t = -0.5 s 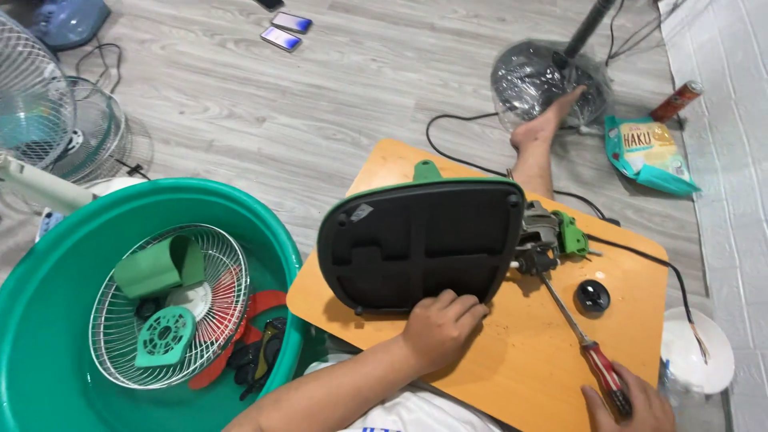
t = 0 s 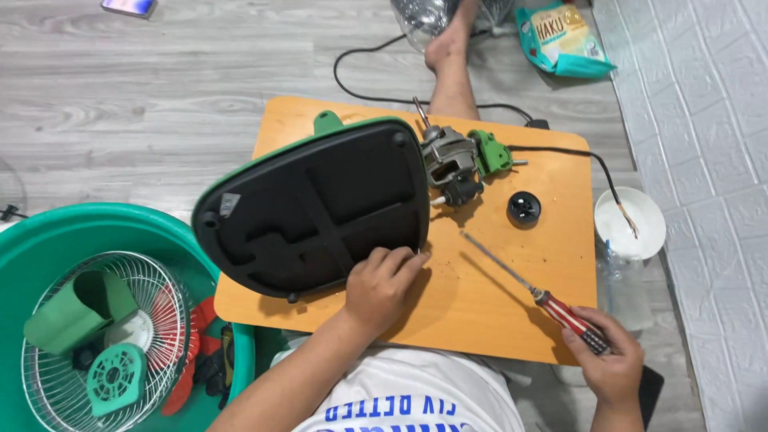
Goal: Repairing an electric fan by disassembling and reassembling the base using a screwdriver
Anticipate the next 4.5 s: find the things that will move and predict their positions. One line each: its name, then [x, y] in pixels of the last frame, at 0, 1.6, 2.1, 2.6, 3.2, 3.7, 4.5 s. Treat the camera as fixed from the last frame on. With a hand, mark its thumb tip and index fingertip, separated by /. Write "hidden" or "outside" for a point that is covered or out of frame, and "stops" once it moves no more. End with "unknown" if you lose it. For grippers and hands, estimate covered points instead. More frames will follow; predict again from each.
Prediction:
screwdriver with red and white flag-pattern handle: [542, 299] [358, 355] [503, 329] [596, 313] [538, 304] stops
small black rubber foot: hidden hidden hidden [434, 275] [419, 269] stops
left hand: [415, 268]/[423, 252] [417, 271]/[419, 254] [415, 269]/[414, 261] [429, 283]/[427, 272] [418, 278]/[420, 262] stops
right hand: [565, 335]/[576, 313] [444, 386]/[459, 363] unknown

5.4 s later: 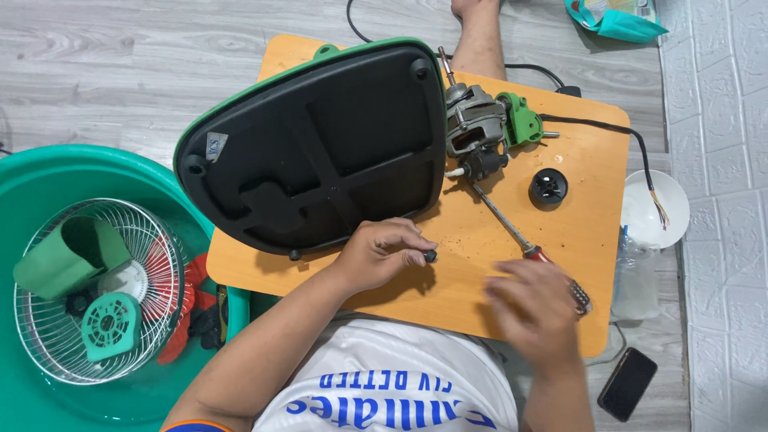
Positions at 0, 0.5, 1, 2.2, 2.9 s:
green fan base with black underside: [314, 150] [314, 150] [314, 150] [328, 166] [330, 167]
small black rubber foot: [430, 256] [428, 259] [427, 262] [446, 232] [445, 234]
left hand: [427, 263]/[432, 249] [427, 270]/[437, 233] [428, 252]/[434, 208] [288, 259]/[250, 222] [293, 256]/[260, 233]
right hand: [487, 294]/[490, 283] [432, 268]/[426, 260] [429, 264]/[434, 266] [448, 233]/[445, 231] [449, 237]/[447, 228]

